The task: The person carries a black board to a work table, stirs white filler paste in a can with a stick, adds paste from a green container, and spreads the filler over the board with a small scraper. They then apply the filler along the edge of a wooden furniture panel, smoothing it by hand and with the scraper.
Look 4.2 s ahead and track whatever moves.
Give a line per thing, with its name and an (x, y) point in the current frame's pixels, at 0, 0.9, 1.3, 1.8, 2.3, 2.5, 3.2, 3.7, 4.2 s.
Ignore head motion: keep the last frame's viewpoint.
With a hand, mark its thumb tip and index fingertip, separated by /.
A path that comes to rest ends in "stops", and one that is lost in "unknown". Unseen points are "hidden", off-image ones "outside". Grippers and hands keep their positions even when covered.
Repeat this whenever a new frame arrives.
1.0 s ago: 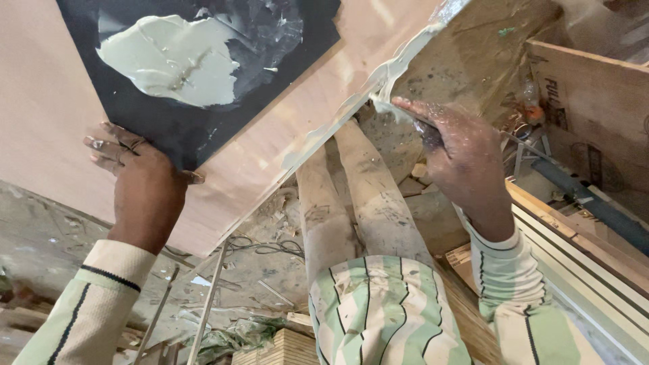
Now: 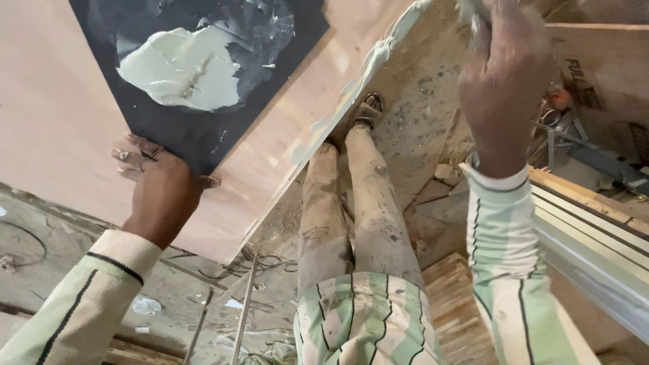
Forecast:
black mixing board: (198, 56) (199, 58) (180, 51) (152, 48) (171, 67) (176, 82) (202, 105) (215, 113) (220, 111)
small flat scraper: (477, 22) (342, 168) (438, 84) (378, 86) (354, 147) (358, 133) (350, 106) (341, 159) (354, 155)
left hand: (217, 181)/(144, 153) (220, 178)/(132, 137) (208, 184)/(157, 167) (192, 189)/(147, 181) (197, 182)/(108, 139) (201, 184)/(115, 146) (217, 157)/(126, 121) (223, 148)/(180, 123) (225, 147)/(191, 133)
right hand: (484, 31)/(478, 15) (355, 169)/(339, 152) (442, 97)/(446, 92) (385, 99)/(385, 86) (361, 154)/(359, 145) (347, 144)/(350, 144) (381, 131)/(350, 111) (352, 163)/(338, 149) (351, 158)/(343, 153)

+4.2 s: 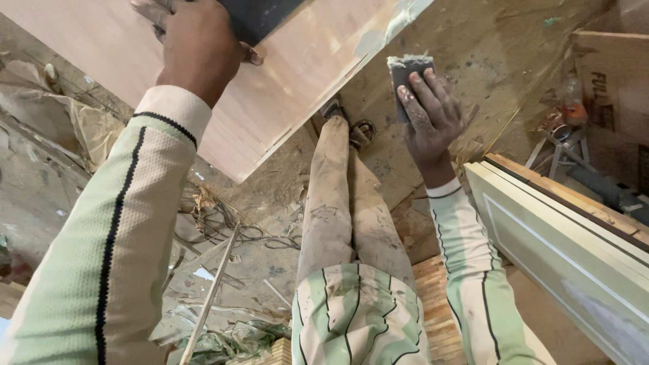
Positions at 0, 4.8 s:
small flat scraper: (411, 86) (446, 65)
right hand: (404, 91)/(399, 81) (453, 79)/(458, 51)

